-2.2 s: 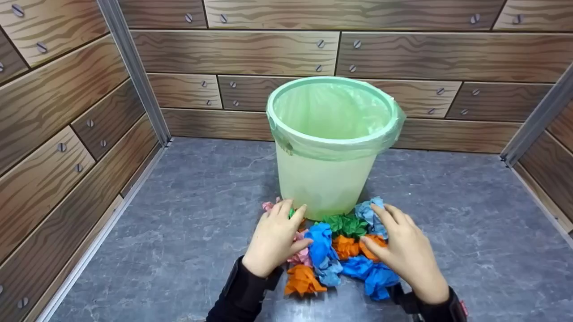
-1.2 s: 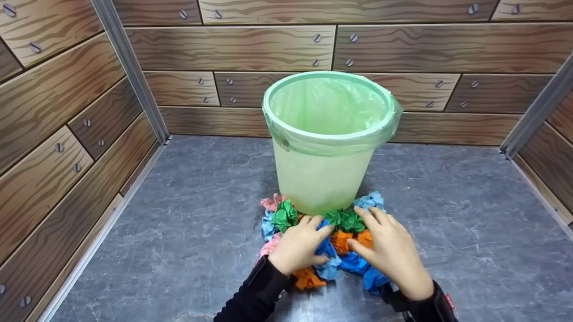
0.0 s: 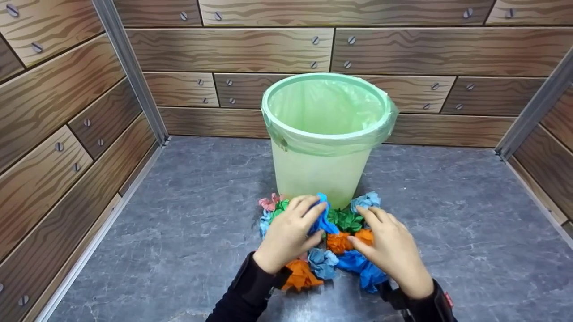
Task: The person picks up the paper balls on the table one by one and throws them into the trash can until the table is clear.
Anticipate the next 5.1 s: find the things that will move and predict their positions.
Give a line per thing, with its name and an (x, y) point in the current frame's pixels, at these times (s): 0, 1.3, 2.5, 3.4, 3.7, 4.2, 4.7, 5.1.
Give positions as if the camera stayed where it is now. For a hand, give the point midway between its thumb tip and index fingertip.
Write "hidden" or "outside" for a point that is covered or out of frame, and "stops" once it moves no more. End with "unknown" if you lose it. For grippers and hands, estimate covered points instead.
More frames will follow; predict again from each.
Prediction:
blue paper ball: (321, 216) (323, 116) hidden hidden hidden hidden hidden hidden
left hand: (331, 219) (332, 110) (333, 220) (328, 230) (320, 228) stops
right hand: (359, 225) (369, 226) (368, 226) (376, 223) (385, 220) (381, 210) (371, 205) (369, 207)

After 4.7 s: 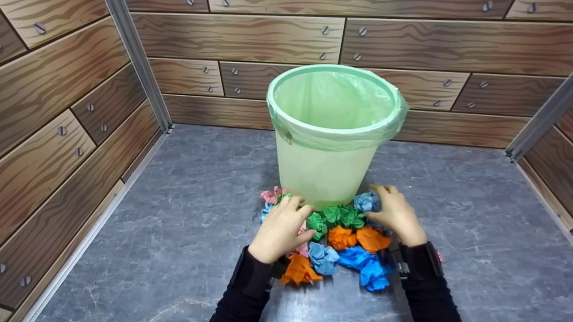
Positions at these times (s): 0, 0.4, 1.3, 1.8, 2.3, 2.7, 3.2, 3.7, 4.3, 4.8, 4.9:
light blue paper ball: (365, 202) (364, 203) (376, 194) (369, 201) (354, 211) (355, 201) (391, 150) (381, 90) hidden hidden hidden
right hand: (375, 203) (372, 204) (384, 198) (378, 206) (362, 214) (365, 208) (401, 162) (391, 102) (372, 112) (369, 149) (369, 162)

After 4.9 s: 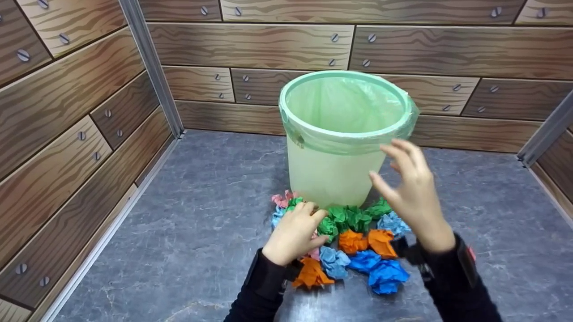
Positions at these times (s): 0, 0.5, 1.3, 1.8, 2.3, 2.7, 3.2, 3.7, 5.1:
pink paper ball: (314, 250) (314, 250) (314, 250) (314, 250) (314, 250) (316, 245) (316, 246) (314, 247) (332, 213)
left hand: (335, 228) (334, 225) (335, 227) (329, 231) (321, 241) (322, 243) (321, 244) (321, 247) (339, 223)
right hand: (382, 165) (367, 206) (365, 218) (367, 220) (367, 221) (367, 221) (365, 222) stops

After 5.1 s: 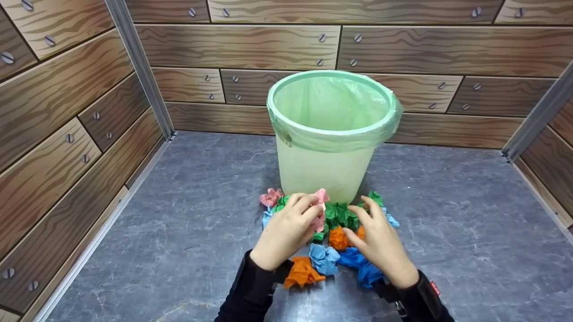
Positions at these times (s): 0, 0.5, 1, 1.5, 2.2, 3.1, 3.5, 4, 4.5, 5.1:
pink paper ball: (319, 208) (330, 196) (340, 110) hidden hidden hidden hidden hidden hidden hidden
left hand: (327, 219) (338, 202) (346, 122) (347, 116) (352, 191) (323, 229) stops
right hand: (353, 221) (352, 221) (355, 222) (358, 222) (359, 224) (358, 224) (357, 225) (357, 225) (370, 225) (376, 266)

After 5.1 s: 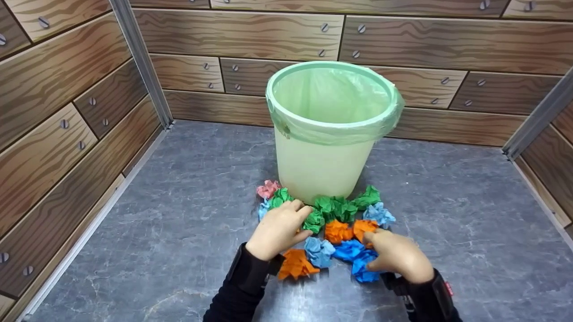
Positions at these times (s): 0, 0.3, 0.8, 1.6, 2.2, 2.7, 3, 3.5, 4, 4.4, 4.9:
blue paper ball: (365, 267) (364, 265) (363, 264) (373, 238) (369, 222) (367, 221) (365, 216) (379, 167) (382, 85) (342, 121) hidden
right hand: (371, 260) (367, 260) (366, 262) (376, 240) (373, 228) (371, 227) (370, 222) (387, 174) (390, 97) (379, 99) (382, 119)

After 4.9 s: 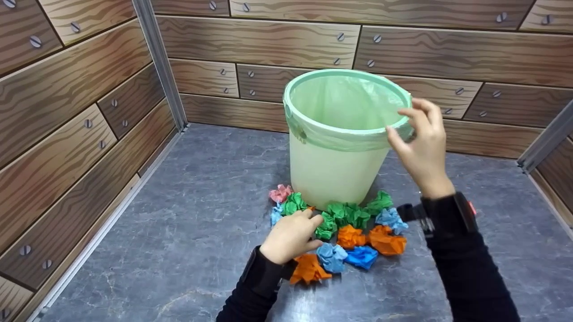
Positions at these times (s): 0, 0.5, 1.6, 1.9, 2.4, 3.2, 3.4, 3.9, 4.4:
left hand: (327, 238) (329, 237) (331, 229) (330, 228) (329, 230) (306, 208) (312, 211) stops
right hand: (399, 126) (381, 188) (362, 224) (369, 223) stops

